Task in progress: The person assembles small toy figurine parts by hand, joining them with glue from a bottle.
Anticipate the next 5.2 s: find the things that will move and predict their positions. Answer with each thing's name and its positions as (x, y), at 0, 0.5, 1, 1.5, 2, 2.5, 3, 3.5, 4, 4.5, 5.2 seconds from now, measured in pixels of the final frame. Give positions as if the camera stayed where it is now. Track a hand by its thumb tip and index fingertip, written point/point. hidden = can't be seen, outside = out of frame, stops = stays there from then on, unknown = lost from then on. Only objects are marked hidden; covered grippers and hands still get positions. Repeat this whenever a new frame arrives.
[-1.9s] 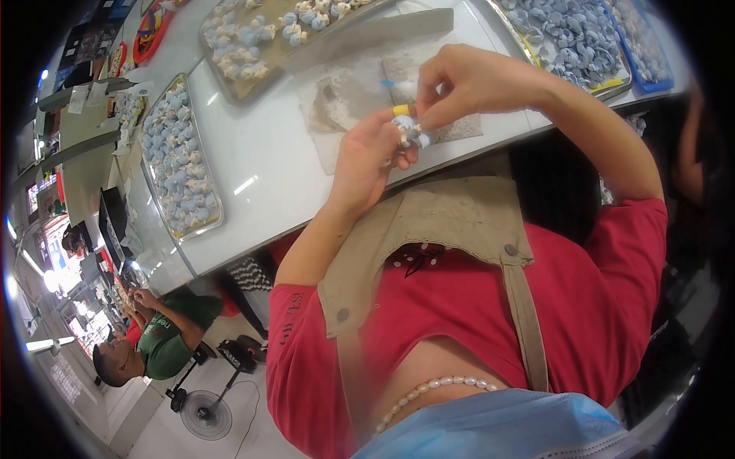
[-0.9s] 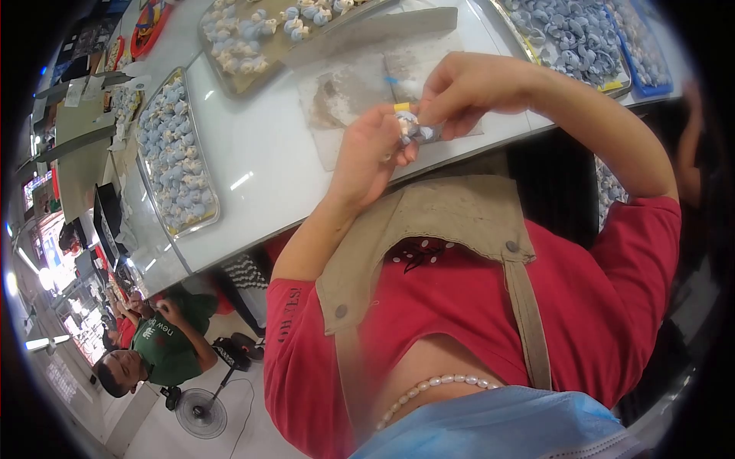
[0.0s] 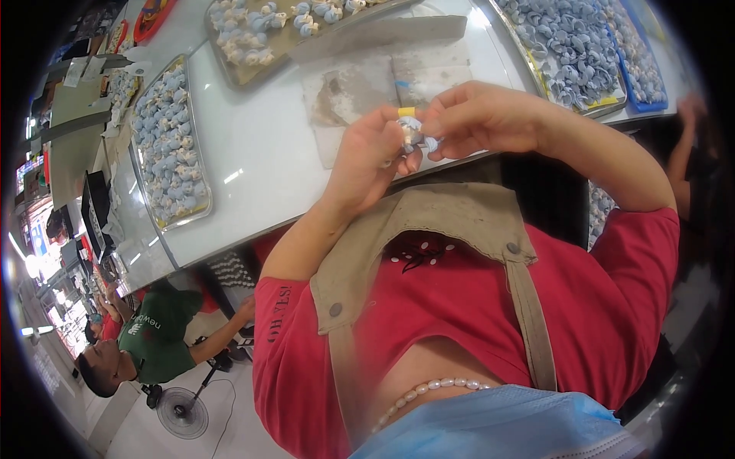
figurine head with blue hair: (410, 132) (402, 139) (383, 149) (387, 166) (397, 202) (405, 208) (392, 177) (393, 202) (392, 192) (394, 191) (376, 180)
light blue figurine hair piece: (430, 145) (423, 154) (410, 162) (413, 176) (422, 208) (430, 202) (420, 184) (417, 191) (415, 197) (418, 194) (396, 180)
left hand: (392, 120)/(415, 118) (394, 131)/(411, 123) (383, 147)/(398, 134) (391, 171)/(401, 150) (394, 215)/(400, 182) (412, 227)/(408, 193) (389, 190)/(397, 161) (393, 206)/(398, 186) (386, 187)/(393, 187) (384, 182)/(390, 186) (354, 166)/(375, 152)
right hand: (432, 126)/(426, 134) (422, 134)/(437, 140) (408, 140)/(420, 143) (409, 159)/(415, 161) (413, 192)/(417, 196) (417, 195)/(420, 199) (407, 171)/(412, 169) (410, 208)/(419, 198) (403, 185)/(411, 184) (405, 183)/(414, 182) (399, 175)/(394, 171)

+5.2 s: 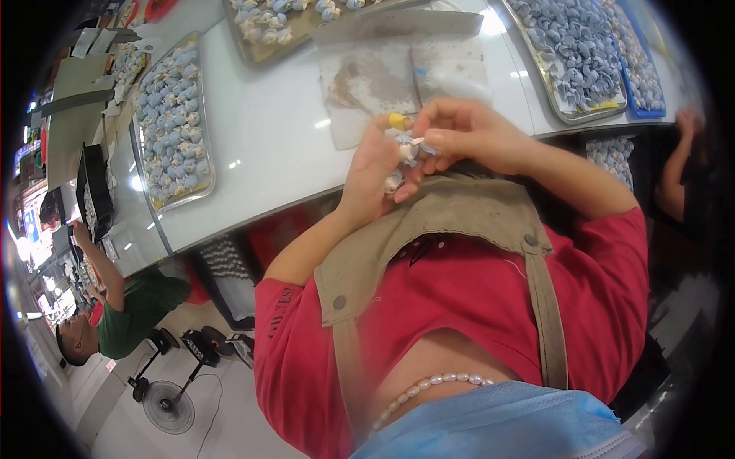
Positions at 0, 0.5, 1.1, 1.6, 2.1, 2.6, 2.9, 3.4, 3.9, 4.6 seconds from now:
figurine head with blue hair: (405, 148) (413, 149) (421, 151) (421, 168) (421, 183) (415, 168) (413, 181) (409, 172) (390, 126) (403, 139)
light blue figurine hair piece: (427, 148) (433, 149) (440, 143) (432, 164) (430, 180) (426, 165) (422, 176) (417, 168) (407, 136) (413, 144)
figurine head with blue hair: (393, 181) (400, 180) (396, 162) hidden hidden hidden hidden hidden (359, 149) (383, 161)
left hand: (387, 130)/(404, 124) (391, 131)/(414, 131) (426, 166)/(416, 133) (428, 186)/(415, 148) (430, 202)/(427, 169) (424, 191)/(419, 156) (420, 204)/(419, 166) (415, 194)/(415, 161) (388, 138)/(385, 105) (397, 145)/(397, 119)
right hand: (432, 142)/(424, 140) (450, 139)/(435, 136) (450, 150)/(443, 135) (447, 162)/(445, 153) (439, 180)/(448, 174) (439, 168)/(445, 160) (432, 178)/(440, 170) (428, 168)/(434, 160) (421, 152)/(416, 133) (419, 154)/(413, 133)

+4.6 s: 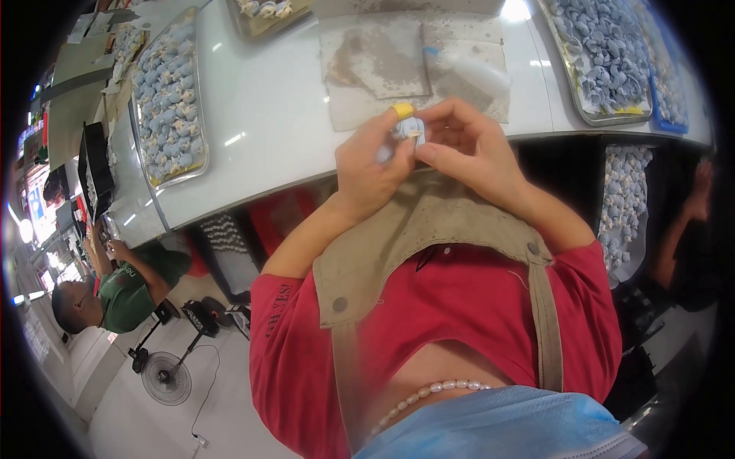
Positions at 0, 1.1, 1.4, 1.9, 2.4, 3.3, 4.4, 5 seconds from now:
figurine head with blue hair: (408, 130) (375, 127) (352, 90) (293, 44) (275, 50) (406, 332) (298, 353) (254, 309)
light blue figurine hair piece: (419, 137) (391, 141) (365, 109) (299, 52) (283, 59) (423, 336) hidden hidden
left hand: (401, 135)/(403, 106) (374, 140)/(369, 108) (350, 108)/(335, 69) (288, 51)/(279, 33) (272, 58)/(259, 36) (407, 346)/(397, 348) (286, 355)/(288, 352) (252, 314)/(252, 304)
right hand: (424, 150)/(420, 124) (392, 125)/(390, 116) (373, 97)/(371, 81) (309, 48)/(309, 37) (290, 51)/(293, 40) (426, 325)/(410, 313) (320, 364)/(315, 352) (260, 278)/(257, 264)

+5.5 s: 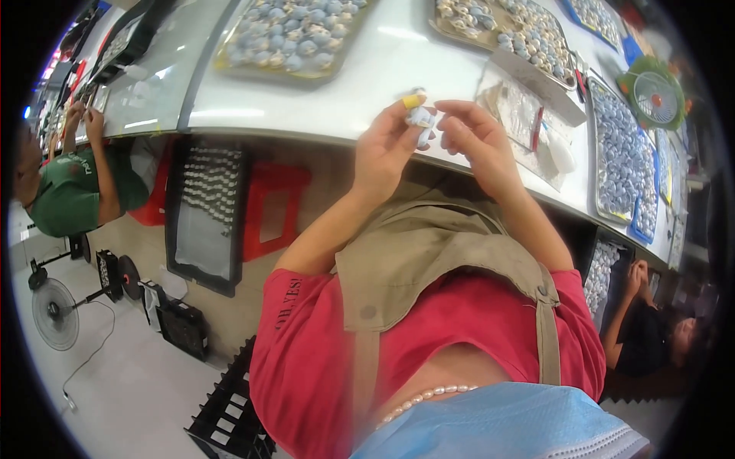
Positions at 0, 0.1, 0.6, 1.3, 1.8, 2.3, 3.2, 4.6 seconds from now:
figurine head with blue hair: (419, 118) (440, 113) (502, 116) (514, 154) (520, 182) (534, 183) (533, 169) (531, 141)
light blue figurine hair piece: (424, 138) (445, 130) (509, 122) (521, 157) (526, 182) (539, 183) (539, 170) (534, 153)
left hand: (418, 127)/(417, 95) (441, 122)/(438, 93) (500, 127)/(499, 101) (509, 157)/(510, 132) (514, 194)/(517, 170) (528, 193)/(542, 173) (530, 183)/(540, 161) (527, 146)/(529, 125)
right hand: (451, 123)/(438, 107) (466, 116)/(455, 100) (513, 128)/(516, 108) (526, 163)/(525, 153) (532, 186)/(531, 177) (541, 188)/(540, 179) (543, 176)/(542, 170) (531, 166)/(545, 141)

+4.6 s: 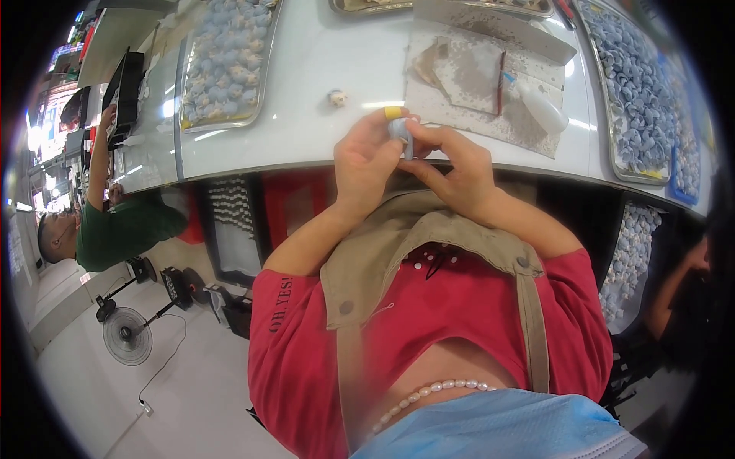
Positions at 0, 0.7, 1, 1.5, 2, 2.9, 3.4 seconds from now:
figurine head with blue hair: (399, 131) (407, 121) (413, 124) (414, 132) (416, 149) (416, 167) (416, 165)
light blue figurine hair piece: (408, 146) (417, 135) (425, 131) (429, 131) (432, 150) (432, 181) (432, 179)
left hand: (395, 140)/(399, 107) (398, 133)/(401, 104) (401, 128)/(404, 107) (402, 127)/(408, 117) (402, 146)/(420, 124) (409, 174)/(421, 149) (420, 182)/(422, 141)
right hand: (410, 165)/(411, 127) (415, 154)/(419, 114) (424, 146)/(422, 117) (433, 136)/(424, 119) (436, 155)/(435, 139) (445, 169)/(437, 160) (441, 166)/(436, 154)

